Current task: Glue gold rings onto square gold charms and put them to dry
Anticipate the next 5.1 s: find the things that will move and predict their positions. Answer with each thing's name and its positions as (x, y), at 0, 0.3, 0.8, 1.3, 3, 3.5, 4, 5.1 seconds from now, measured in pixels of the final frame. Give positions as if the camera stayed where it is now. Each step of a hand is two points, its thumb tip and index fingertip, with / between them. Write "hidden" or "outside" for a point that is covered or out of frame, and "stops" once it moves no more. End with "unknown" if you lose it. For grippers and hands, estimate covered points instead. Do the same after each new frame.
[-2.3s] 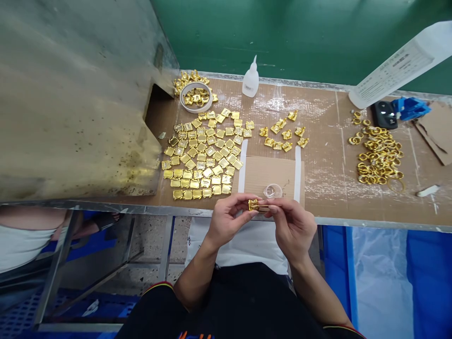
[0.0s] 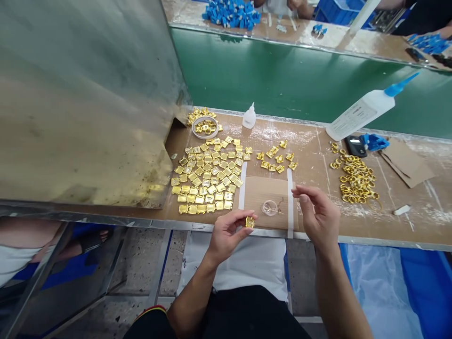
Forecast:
square gold charm: (250, 222) (224, 241) (206, 256) (196, 253) (103, 307) (202, 279) (284, 242) (283, 233)
gold ring: hidden hidden hidden hidden hidden (220, 323) (308, 244) (301, 236)
left hand: (254, 229)/(255, 215) (228, 248)/(229, 232) (209, 264)/(213, 244) (197, 263)/(202, 244) (89, 326)/(123, 282) (199, 316)/(221, 249) (294, 260)/(290, 227) (293, 248)/(289, 222)
right hand: (298, 195)/(291, 189) (250, 188)/(246, 187) (240, 186)/(234, 185) (283, 179)/(282, 184) outside (217, 325)/(215, 301) (314, 248)/(301, 231) (299, 235)/(291, 226)

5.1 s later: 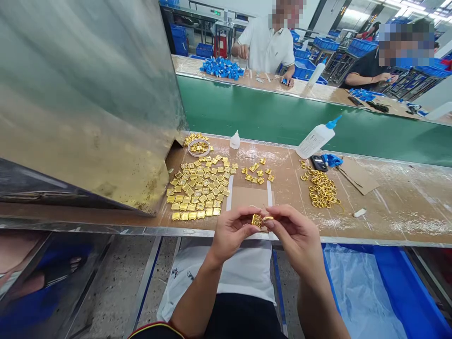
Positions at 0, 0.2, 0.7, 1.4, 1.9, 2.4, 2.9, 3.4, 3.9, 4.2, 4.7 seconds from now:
square gold charm: (256, 220) (258, 221) (256, 220) (252, 221) (257, 229) (260, 234) (248, 224) (234, 223) (237, 230) (234, 229) (230, 226)
gold ring: (268, 219) (265, 219) (259, 220) (257, 223) (262, 228) (261, 227) (249, 219) (239, 223) (242, 229) (239, 229) (235, 225)
left hand: (263, 229)/(261, 213) (263, 228)/(262, 212) (263, 226)/(262, 212) (258, 227)/(256, 213) (259, 229)/(271, 227) (260, 231)/(261, 219) (245, 222)/(250, 223) (226, 210)/(237, 226) (234, 214)/(241, 233) (232, 213)/(242, 228) (230, 201)/(233, 228)
right hand: (266, 219)/(261, 213) (265, 218)/(257, 215) (260, 220)/(256, 225) (256, 229)/(254, 214) (257, 231)/(254, 229) (263, 227)/(255, 229) (252, 228)/(251, 227) (247, 222)/(242, 215) (244, 226)/(243, 229) (240, 224)/(241, 227) (239, 229)/(240, 231)

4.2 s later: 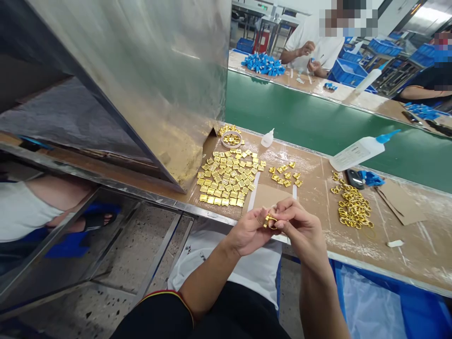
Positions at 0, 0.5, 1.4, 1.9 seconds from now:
gold ring: (272, 222) (267, 218) (271, 230) (268, 231)
left hand: (269, 205)/(273, 223) (264, 194)/(265, 220) (272, 212)/(269, 228) (261, 214)/(264, 229)
right hand: (275, 217)/(272, 221) (270, 223)/(272, 225) (278, 229)/(272, 227) (278, 237)/(270, 226)

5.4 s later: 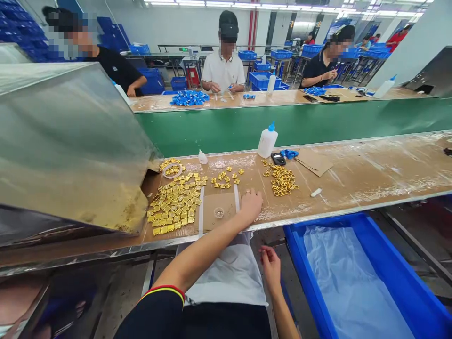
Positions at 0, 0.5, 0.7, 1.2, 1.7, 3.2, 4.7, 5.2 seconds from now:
handful of gold rings: (251, 195) (254, 205) (254, 205) (254, 205) (251, 205) (245, 200) stops
left hand: (261, 199)/(261, 197) (232, 279)/(238, 281) (215, 264)/(222, 271) (193, 261)/(204, 259) (218, 273)/(225, 272) (231, 268)/(237, 272) (53, 192)/(69, 197) (55, 182)/(53, 180)

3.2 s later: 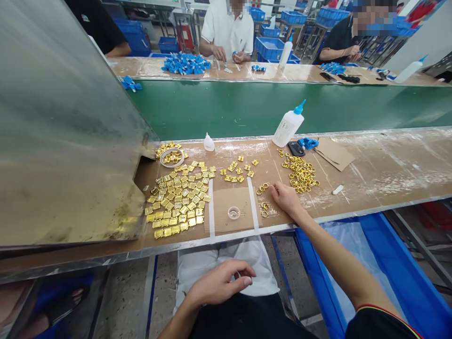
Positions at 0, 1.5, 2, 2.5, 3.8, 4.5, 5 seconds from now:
square gold charm: (200, 219) (200, 219) (200, 219) (200, 219) (221, 226) (224, 226) (225, 227)
thin glue applicator stick: hidden hidden hidden hidden (240, 213) (237, 210) (231, 225)
left hand: (251, 280)/(255, 281) outside/(26, 195) outside outside/(9, 253) (223, 229)/(222, 223) (228, 231)/(228, 223) (230, 232)/(228, 225)

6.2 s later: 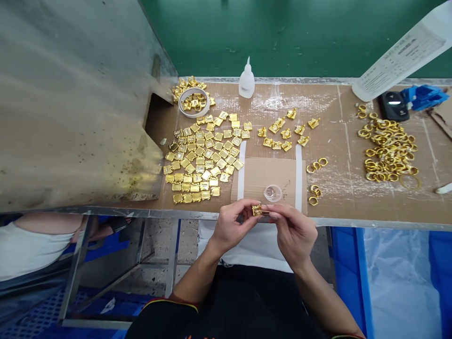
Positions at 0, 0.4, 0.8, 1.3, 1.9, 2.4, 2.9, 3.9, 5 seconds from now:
thin glue applicator stick: (266, 212) (265, 211) (266, 211) (265, 211) (275, 193) (281, 203) (264, 209) stops
right hand: (271, 211)/(264, 209) (273, 209)/(264, 210) (275, 209)/(264, 210) (275, 211)/(268, 211) (281, 188)/(272, 192) (293, 200)/(287, 199) (271, 207)/(263, 209) stops

